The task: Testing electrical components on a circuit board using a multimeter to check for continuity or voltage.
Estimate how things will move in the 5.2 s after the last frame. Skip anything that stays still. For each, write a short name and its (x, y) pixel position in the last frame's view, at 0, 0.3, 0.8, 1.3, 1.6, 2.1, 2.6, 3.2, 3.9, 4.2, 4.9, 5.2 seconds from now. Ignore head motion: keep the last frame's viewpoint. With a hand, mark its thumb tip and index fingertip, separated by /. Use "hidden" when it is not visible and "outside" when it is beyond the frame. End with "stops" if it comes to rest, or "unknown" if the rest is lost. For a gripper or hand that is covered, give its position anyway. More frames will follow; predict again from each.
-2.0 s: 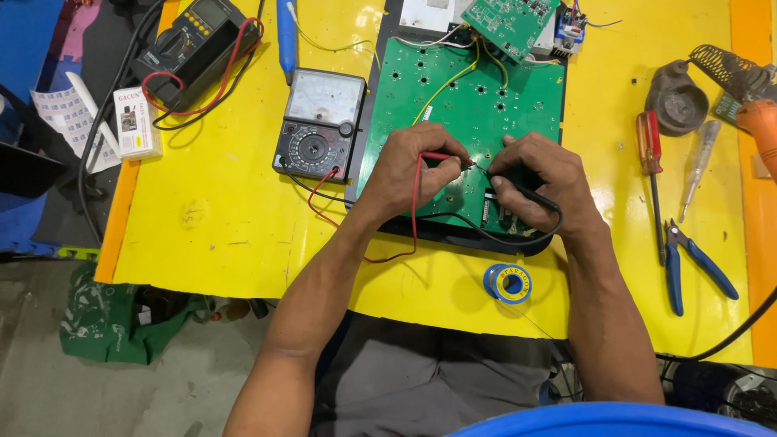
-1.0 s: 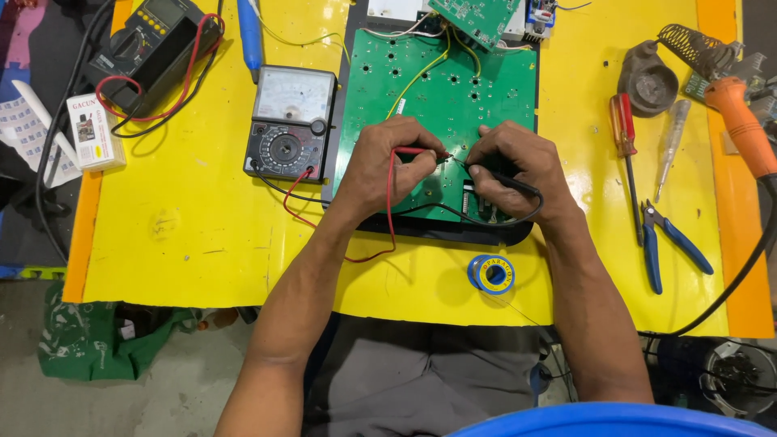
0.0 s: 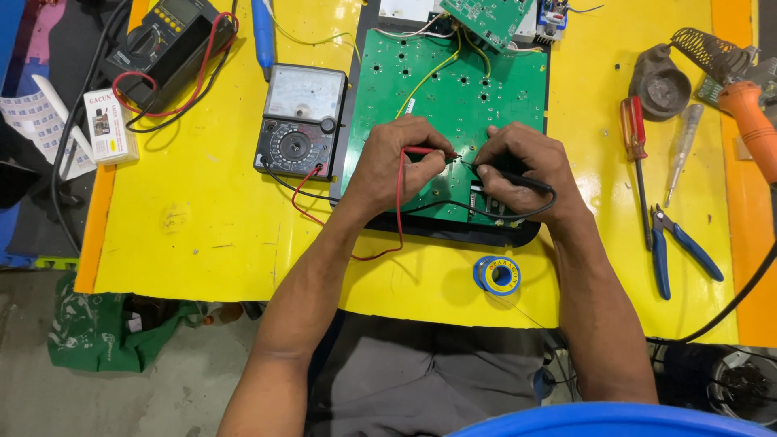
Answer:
red multimeter probe: (430, 152) (429, 151) (429, 151) (430, 151) (430, 151) (431, 151) (426, 163) (427, 167) stops
left hand: (441, 153)/(457, 152) (443, 152)/(456, 152) (439, 154)/(455, 153) (440, 154)/(455, 153) (440, 154)/(455, 153) (441, 155)/(456, 154) (439, 166)/(455, 166) (438, 173)/(453, 172) stops
right hand: (474, 167)/(478, 165) (475, 167)/(479, 164) (475, 165)/(479, 165) (475, 166)/(480, 164) (475, 166)/(480, 164) (474, 167)/(479, 163) (477, 183)/(483, 178) stops

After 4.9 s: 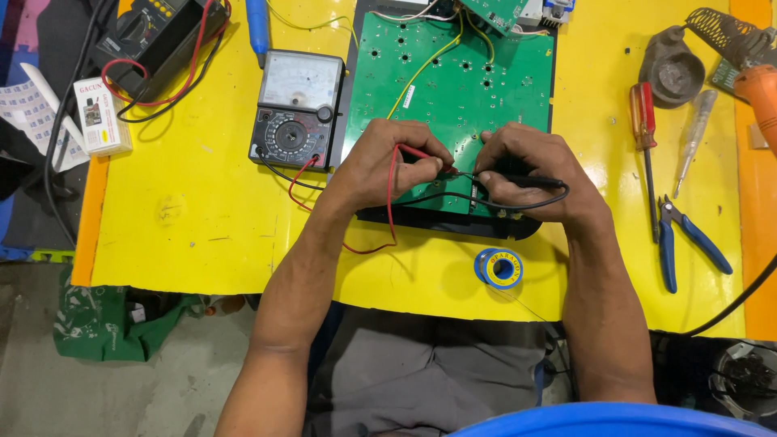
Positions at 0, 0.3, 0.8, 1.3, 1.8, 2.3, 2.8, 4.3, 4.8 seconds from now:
red multimeter probe: (427, 158) (423, 159) (425, 157) (425, 158) (425, 158) (386, 146) (389, 150) (389, 169) (390, 170)
left hand: (439, 166)/(454, 164) (436, 169)/(451, 166) (439, 168)/(452, 166) (438, 168)/(453, 166) (437, 167)/(450, 165) (402, 159)/(413, 153) (404, 164)/(415, 158) (406, 184)/(407, 181) (408, 186)/(409, 183)

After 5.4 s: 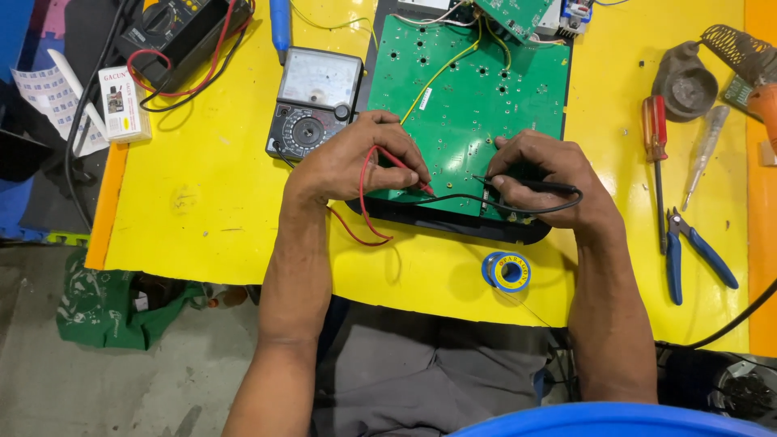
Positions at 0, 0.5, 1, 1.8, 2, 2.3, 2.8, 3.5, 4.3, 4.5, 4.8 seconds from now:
red multimeter probe: (406, 169) (406, 169) (401, 150) (446, 109) (447, 105) (456, 116) (456, 117) (456, 124) stops
black multimeter probe: (532, 185) (531, 186) (533, 182) (537, 161) (539, 155) (532, 151) (528, 147) (526, 146) (531, 147) stops
left hand: (419, 186)/(420, 182) (419, 187)/(420, 181) (413, 160)/(423, 156) (462, 125)/(466, 116) (463, 117)/(465, 109) (472, 125)/(474, 116) stops
right hand: (493, 183)/(494, 176) (490, 183)/(493, 178) (493, 180)/(495, 175) (500, 143)/(500, 126) (507, 142)/(512, 115) (506, 139)/(506, 128) (499, 138)/(499, 128) stops

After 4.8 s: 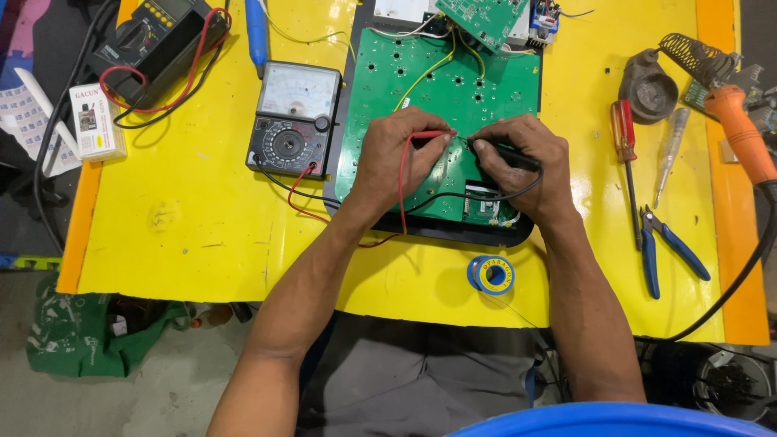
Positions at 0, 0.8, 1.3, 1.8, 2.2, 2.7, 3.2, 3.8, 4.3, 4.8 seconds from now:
red multimeter probe: (431, 134) (430, 132) (430, 130) (429, 130) (427, 131) (428, 131) (428, 130) (428, 131) (428, 130) (426, 118)
black multimeter probe: (507, 154) (507, 150) (506, 150) (504, 151) (507, 153) (505, 152) (504, 153) (506, 151) (502, 153) (515, 140)
left hand: (446, 138)/(451, 128) (446, 138)/(450, 128) (446, 136)/(450, 126) (445, 136)/(450, 127) (445, 140)/(450, 131) (446, 138)/(450, 128) (446, 138)/(448, 128) (444, 138)/(449, 127) (445, 138)/(448, 127) (440, 120)/(444, 112)
right hand: (476, 141)/(479, 133) (477, 136)/(479, 129) (474, 138)/(477, 131) (475, 140)/(477, 131) (478, 139)/(480, 129) (476, 140)/(477, 132) (474, 143)/(476, 134) (476, 140)/(477, 129) (472, 142)/(475, 135) (480, 127)/(493, 125)

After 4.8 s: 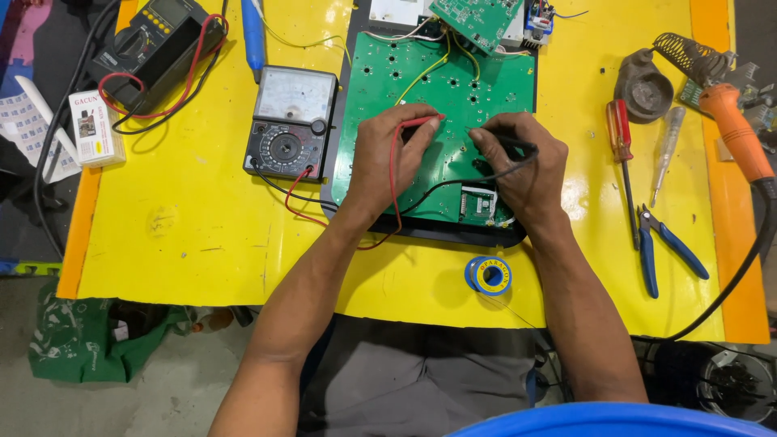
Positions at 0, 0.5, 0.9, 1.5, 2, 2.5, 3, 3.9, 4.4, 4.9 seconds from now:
red multimeter probe: (421, 120) (448, 106) (454, 115) (459, 126) stops
black multimeter probe: (510, 141) (549, 129) (541, 144) (530, 149) stops
left hand: (435, 122)/(440, 114) (458, 110)/(470, 105) (472, 126)/(477, 117) (474, 136)/(483, 123) stops
right hand: (475, 129)/(488, 127) (528, 109)/(541, 81) (517, 137)/(514, 125) (504, 143)/(501, 136) stops

